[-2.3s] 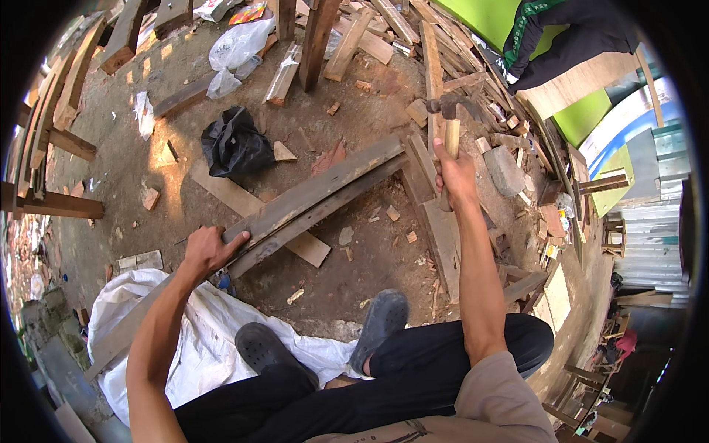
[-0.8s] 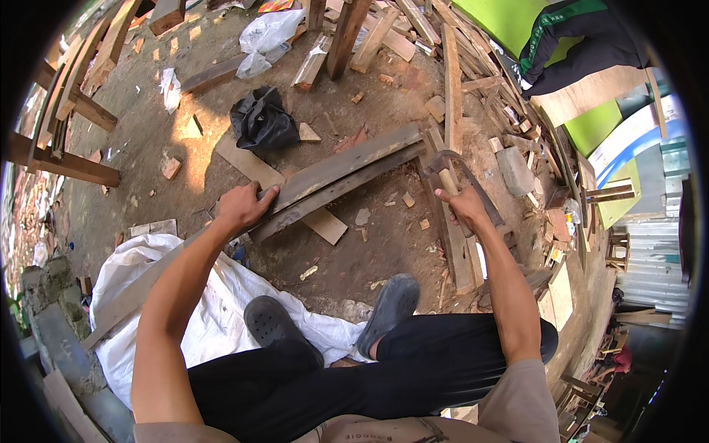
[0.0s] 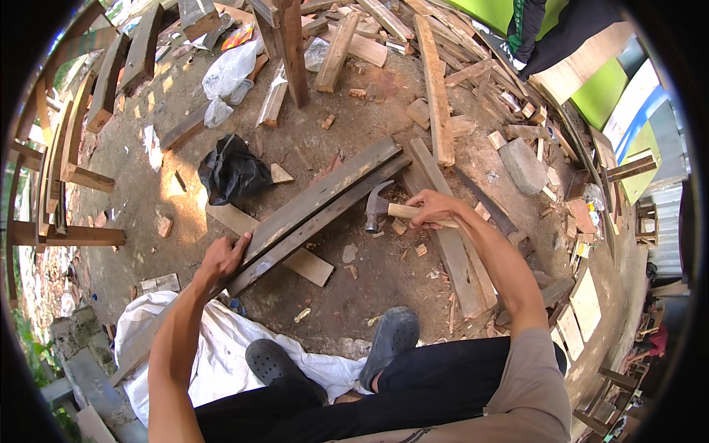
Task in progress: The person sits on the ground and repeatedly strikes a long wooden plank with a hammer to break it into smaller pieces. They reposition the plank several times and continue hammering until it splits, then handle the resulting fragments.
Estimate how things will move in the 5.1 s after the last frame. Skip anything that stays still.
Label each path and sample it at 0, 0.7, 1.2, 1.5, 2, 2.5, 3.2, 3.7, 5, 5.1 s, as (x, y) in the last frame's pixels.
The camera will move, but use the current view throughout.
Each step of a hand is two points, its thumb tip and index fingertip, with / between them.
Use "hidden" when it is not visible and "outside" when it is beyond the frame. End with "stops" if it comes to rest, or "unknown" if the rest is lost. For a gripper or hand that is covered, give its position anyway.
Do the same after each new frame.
claw hammer with wooden handle: (399, 210) (407, 203) (412, 197) (412, 210) (408, 211) (381, 171) (382, 144) (368, 118) (331, 103) (332, 97)
long weathered wooden plank: (253, 244) (250, 244) (206, 273) (190, 287) (202, 288) (227, 264) (323, 163) stops
short dark wooden strip: (319, 223) (321, 223) (316, 225) (308, 242) (310, 246) (337, 200) hidden hidden (342, 159) (342, 159)
flat wooden paddle mallet: (337, 51) (337, 51) (337, 51) (337, 51) (337, 51) (337, 51) (337, 51) (337, 51) (371, 70) (395, 69)
left hand: (248, 234)/(235, 253) (250, 233)/(239, 253) (236, 257)/(221, 275) (236, 263)/(220, 283) (238, 265)/(228, 280) (347, 214)/(325, 179) (397, 157)/(383, 156) (383, 132)/(370, 140) (345, 114)/(338, 124) (343, 110)/(336, 120)
right hand: (414, 226)/(407, 220) (410, 213)/(435, 219) (410, 204)/(444, 210) (410, 216)/(447, 221) (407, 217)/(449, 220) (392, 171)/(421, 155) (400, 89)/(405, 91) (461, 137)/(460, 135) (385, 71)/(391, 77) (414, 69)/(425, 69)

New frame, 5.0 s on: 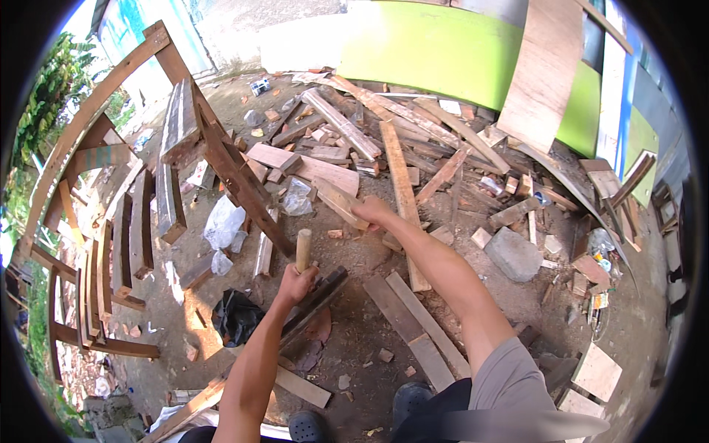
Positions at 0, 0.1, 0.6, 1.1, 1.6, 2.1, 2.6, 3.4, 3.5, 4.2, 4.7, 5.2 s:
claw hammer with wooden handle: (302, 261) (303, 254) (328, 262) (338, 269) (343, 272) (321, 264) (323, 267) (322, 284) (324, 284) (318, 294) (303, 303) (302, 310)
flat wooden paddle mallet: (343, 205) (361, 203) (449, 280) (389, 315) (391, 317) (376, 323) (411, 245) (393, 286) (395, 288) (432, 265) (346, 318) (412, 284)
left hand: (317, 269)/(312, 280) (315, 265)/(311, 275) (341, 274)/(335, 281) (349, 282)/(342, 287) (350, 287)/(347, 288) (337, 269)/(328, 281) (337, 276)/(328, 287) (335, 295)/(326, 304) (335, 295)/(326, 305) (332, 306)/(323, 309) (320, 313)/(314, 315) (318, 320)/(309, 323)
right hand: (351, 209)/(362, 209) (373, 205)/(387, 196) (431, 208)/(451, 201) (392, 347)/(422, 328) (396, 357)/(417, 335) (372, 346)/(397, 326) (414, 271)/(417, 264) (409, 324)/(412, 303) (412, 326)/(414, 306) (412, 304)/(420, 291) (372, 376)/(370, 360) (401, 341)/(409, 316)

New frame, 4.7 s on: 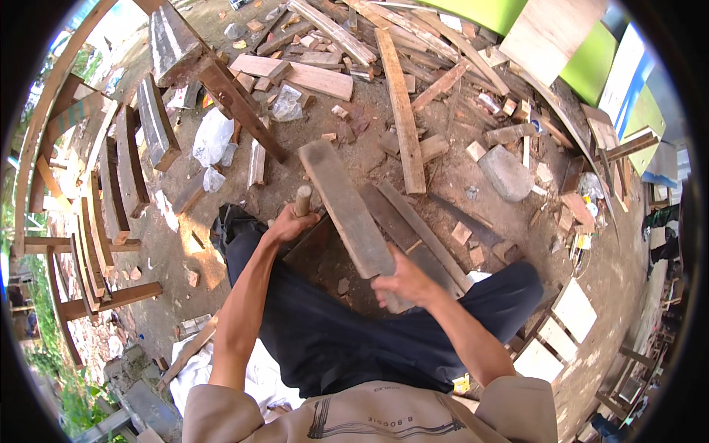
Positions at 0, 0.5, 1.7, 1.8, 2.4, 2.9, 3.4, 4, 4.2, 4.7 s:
claw hammer with wooden handle: (301, 208) (301, 216) (280, 229) (280, 226) (292, 218) (279, 227) (279, 226) (270, 237) (269, 235) (262, 238)
flat wooden paddle mallet: (352, 221) (415, 189) (412, 190) (402, 186) (327, 225) (323, 222) (362, 203) (284, 247) (351, 201) (335, 197)
left hand: (318, 217)/(313, 220) (317, 225)/(309, 228) (300, 229)/(291, 236) (300, 219)/(293, 230) (300, 216)/(298, 227) (292, 220)/(291, 231) (289, 222)/(289, 233) (284, 225)/(285, 234) (281, 227)/(281, 237) (276, 229)/(276, 240)
right hand: (376, 279)/(372, 264) (402, 245)/(408, 220) (394, 243)/(405, 224) (391, 234)/(402, 216) (343, 274)/(347, 253) (341, 284)/(343, 270) (338, 285)/(344, 255) (318, 292)/(321, 266) (324, 278)/(337, 247) (318, 285)/(327, 251)

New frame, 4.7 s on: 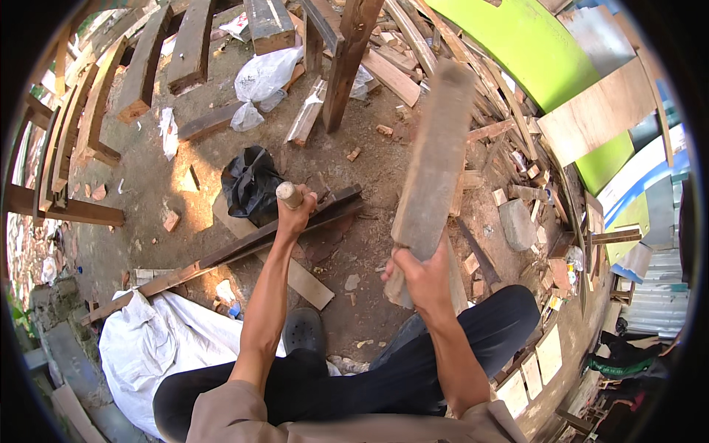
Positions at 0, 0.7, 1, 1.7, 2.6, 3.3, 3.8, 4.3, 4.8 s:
claw hammer with wooden handle: (291, 200) (295, 187) (286, 161) (267, 177) (305, 199) (331, 191) (341, 217) (351, 241) (347, 234)
long weathered wooden plank: (219, 259) (219, 259) (219, 259) (219, 259) (209, 265) (202, 271) stops
short dark wooden strip: (274, 229) (274, 229) (274, 229) (274, 229) (280, 225) (272, 227) (259, 213) (219, 170) (194, 204)
flat wooden paddle mallet: (432, 183) (398, 206) (400, 213) (382, 205) (382, 205) (382, 205) (382, 205) (382, 205) hidden
left hand: (312, 196)/(307, 208) (313, 183)/(310, 198) (304, 165)/(302, 181) (300, 196)/(290, 175) (276, 232)/(252, 232) (285, 225)/(261, 225) (277, 208)/(252, 215) (234, 188)/(223, 206) (218, 208)/(210, 225)
right hand: (383, 269)/(397, 235) (389, 244)/(404, 232) (405, 254)/(427, 235) (250, 184)/(263, 167) (284, 159)/(291, 170) (347, 138)/(356, 153) (323, 170)/(334, 180) (336, 205)/(340, 213) (329, 194)/(335, 192)

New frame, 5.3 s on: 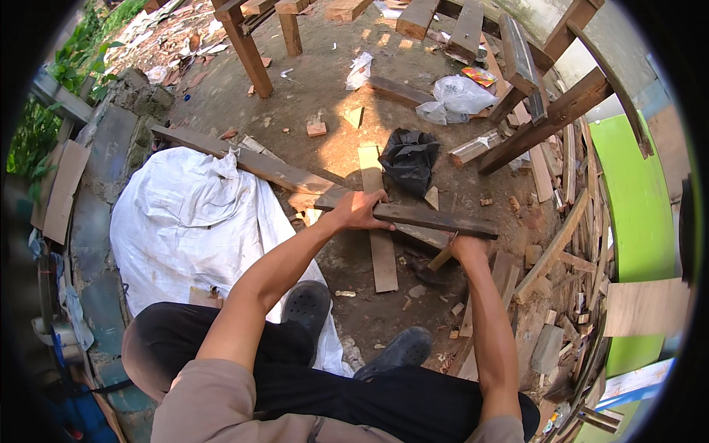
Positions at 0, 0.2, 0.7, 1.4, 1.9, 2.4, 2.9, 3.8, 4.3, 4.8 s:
claw hammer with wooden handle: (440, 259) (447, 265) (414, 281) (438, 281) stops
long weathered wooden plank: (299, 181) (299, 181) (299, 181) (317, 185) (343, 172) (368, 185) (359, 187) (385, 165) (377, 181) (368, 185)
short dark wooden strip: (407, 215) (405, 210) (397, 228) (391, 227) (429, 217) (455, 238) (447, 246) (468, 239) (433, 275) (396, 283)
left hand: (391, 226)/(380, 200) (392, 225)/(381, 199) (389, 240)/(383, 214) (295, 194)/(292, 165) (333, 187)/(322, 160) (354, 189)/(341, 172) (354, 169)/(329, 172) (359, 175)/(340, 148) (354, 189)/(339, 164) (350, 195)/(335, 174)
right hand: (450, 229)/(461, 218) (470, 241)/(480, 250) (403, 264)/(414, 259) (404, 241)/(430, 232) (457, 235)/(481, 225) (478, 256)/(504, 250) (468, 266)/(495, 260) (475, 258)/(497, 256) (432, 291)/(450, 292) (401, 304)/(412, 305)

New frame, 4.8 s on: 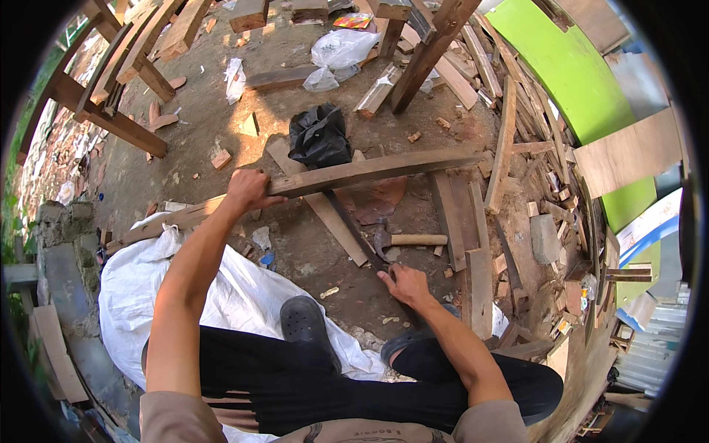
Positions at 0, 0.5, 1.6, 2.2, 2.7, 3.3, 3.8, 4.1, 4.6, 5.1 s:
claw hammer with wooden handle: (408, 239) (399, 245) (399, 236) (451, 225) (437, 229) (415, 245) (429, 237) (456, 240) (453, 212) (431, 231)
long weathered wooden plank: (294, 185) (277, 190) (274, 186) (336, 177) (331, 186) (329, 194) (325, 197) (325, 196) (318, 201) (324, 197)
short dark wooden strip: (371, 255) (372, 254) (381, 253) (409, 241) (400, 256) (391, 259) (398, 272) stops
left hand: (283, 202)/(259, 190) (291, 190)/(268, 187) (308, 184)/(265, 190) (358, 169)/(307, 179) (349, 178)/(307, 191) (350, 194)/(306, 197) (363, 190)/(328, 197) stops
right hand: (385, 273)/(396, 267) (418, 254)/(429, 244) (388, 251)/(404, 247) (417, 237)/(421, 238) (398, 246)/(410, 247) (387, 264)/(400, 263) (413, 254)/(425, 261) (425, 247)/(430, 247) (426, 227)/(429, 236) (419, 252)/(423, 256)

